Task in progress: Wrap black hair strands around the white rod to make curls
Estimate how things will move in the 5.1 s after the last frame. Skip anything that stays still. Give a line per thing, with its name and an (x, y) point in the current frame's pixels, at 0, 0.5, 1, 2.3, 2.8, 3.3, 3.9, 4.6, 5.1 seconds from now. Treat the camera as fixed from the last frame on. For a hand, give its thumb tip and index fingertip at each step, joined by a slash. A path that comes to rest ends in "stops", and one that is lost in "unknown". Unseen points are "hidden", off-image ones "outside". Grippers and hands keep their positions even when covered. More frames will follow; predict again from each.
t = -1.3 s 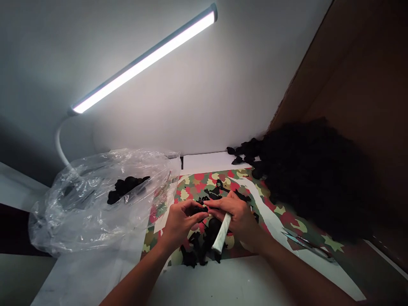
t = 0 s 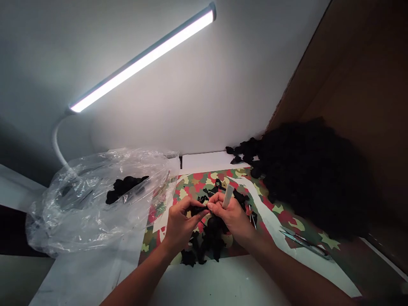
flat white rod: (227, 197) (227, 191) (230, 202) (244, 214) (244, 213) (245, 223) (241, 214) (239, 222) (241, 215)
left hand: (207, 210)/(203, 209) (209, 211)/(205, 212) (211, 215)/(204, 213) (209, 217)/(196, 209) (208, 217)/(196, 212) stops
right hand: (208, 201)/(212, 209) (210, 196)/(213, 205) (212, 203)/(210, 205) (212, 212)/(214, 216) (214, 215)/(217, 220) (212, 214)/(211, 221) (209, 211)/(210, 220) (211, 209)/(207, 214) (210, 213)/(210, 221)

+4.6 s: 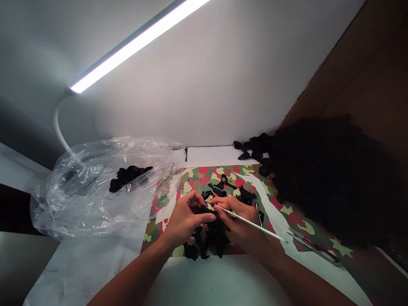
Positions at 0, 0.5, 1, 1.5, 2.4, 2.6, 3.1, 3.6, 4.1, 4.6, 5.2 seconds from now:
flat white rod: (249, 223) (251, 216) (246, 242) (249, 210) (253, 193) (252, 192) (241, 216) (245, 193) (243, 192) (237, 194) (266, 191)
small black round piece: (204, 210) (203, 209) (203, 210) (203, 204) (213, 206) (213, 205) (211, 205) (211, 206) (211, 206) (208, 209) (200, 205)
left hand: (217, 216)/(202, 208) (216, 216)/(200, 208) (216, 217)/(201, 209) (213, 213)/(202, 199) (216, 216)/(209, 200) (217, 215)/(210, 199) (212, 206)/(210, 197) (218, 216)/(213, 199) (215, 212)/(211, 200) (218, 216)/(212, 204) (209, 207)/(206, 206)
right hand: (218, 207)/(213, 211) (217, 210)/(217, 219) (219, 213)/(210, 216) (227, 201)/(222, 208) (224, 201)/(228, 215) (224, 200)/(228, 214) (212, 212)/(218, 219) (220, 201)/(229, 217) (221, 199)/(231, 215) (216, 202)/(223, 217) (246, 183)/(235, 202)

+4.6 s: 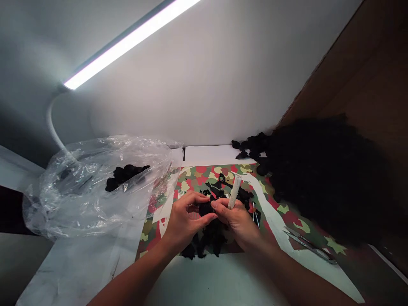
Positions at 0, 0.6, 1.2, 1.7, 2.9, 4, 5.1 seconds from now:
flat white rod: (234, 193) (262, 190) (254, 218) (252, 218) (245, 199) (267, 201) (233, 191)
small black round piece: (205, 208) (197, 204) (200, 207) (198, 207) (206, 204) (181, 184) (211, 205)
left hand: (215, 215)/(209, 203) (206, 205)/(203, 205) (206, 209)/(204, 209) (205, 209)/(205, 209) (215, 213)/(209, 198) (183, 190)/(180, 179) (210, 208)/(205, 202)
right hand: (212, 201)/(220, 216) (243, 182)/(232, 201) (218, 210)/(221, 216) (218, 211)/(221, 217) (214, 200)/(222, 215) (250, 184)/(222, 201) (220, 197)/(227, 212)

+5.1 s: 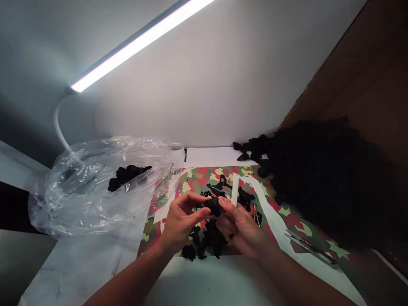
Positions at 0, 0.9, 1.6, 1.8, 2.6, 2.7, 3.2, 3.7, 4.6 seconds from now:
flat white rod: (235, 192) (236, 191) (218, 199) (222, 198) (240, 219) (239, 221) (241, 199) (248, 218) (245, 222)
small black round piece: (212, 206) (130, 172) hidden hidden hidden hidden hidden hidden hidden
small black round piece: hidden hidden (203, 205) (203, 207) (201, 203) (201, 203) (204, 203) (208, 194) (204, 196)
left hand: (211, 209)/(207, 203) (134, 171)/(133, 165) (202, 194)/(209, 193) (217, 215)/(214, 199) (211, 208)/(207, 199) (210, 208)/(207, 198) (210, 207)/(203, 201) (203, 196)/(200, 193) (207, 201)/(200, 196)
right hand: (221, 198)/(228, 213) (225, 196)/(223, 197) (212, 206)/(222, 212) (213, 201)/(217, 209) (218, 205)/(220, 214) (215, 207)/(214, 214) (231, 192)/(234, 199) (219, 203)/(220, 208) (218, 207)/(219, 212)

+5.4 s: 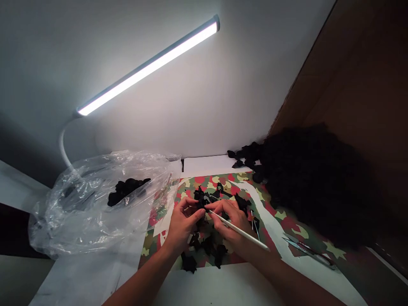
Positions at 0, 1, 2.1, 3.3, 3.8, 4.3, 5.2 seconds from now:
flat white rod: (238, 229) (237, 223) (239, 225) (248, 216) (247, 228) (241, 232) (235, 218)
small black round piece: (200, 204) (199, 207) (202, 208) (209, 213) (204, 209) (203, 208) (207, 210)
left hand: (205, 209)/(197, 207) (195, 199)/(195, 200) (204, 209)/(201, 203) (206, 214)/(202, 211) (202, 210)/(199, 207) (204, 210)/(198, 207) (208, 214)/(207, 207)
right hand: (213, 214)/(215, 220) (214, 212)/(218, 223) (213, 214)/(218, 223) (227, 198)/(219, 204) (214, 213)/(221, 222) (211, 217)/(218, 224) (220, 203)/(212, 205)

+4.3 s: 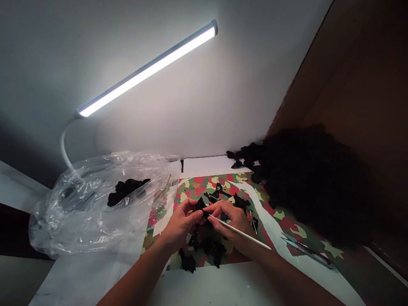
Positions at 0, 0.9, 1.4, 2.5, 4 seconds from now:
flat white rod: (239, 231) (233, 217) (222, 202) (208, 221) (233, 222)
small black round piece: (202, 208) (206, 210) (202, 217) (202, 210) (196, 206)
left hand: (203, 210)/(197, 207) (206, 214)/(206, 206) (212, 222)/(205, 214) (205, 218)/(203, 209) (188, 203)/(200, 196)
right hand: (210, 216)/(217, 224) (218, 202)/(210, 205) (226, 197)/(226, 204) (215, 217)/(210, 220) (217, 208)/(216, 212)

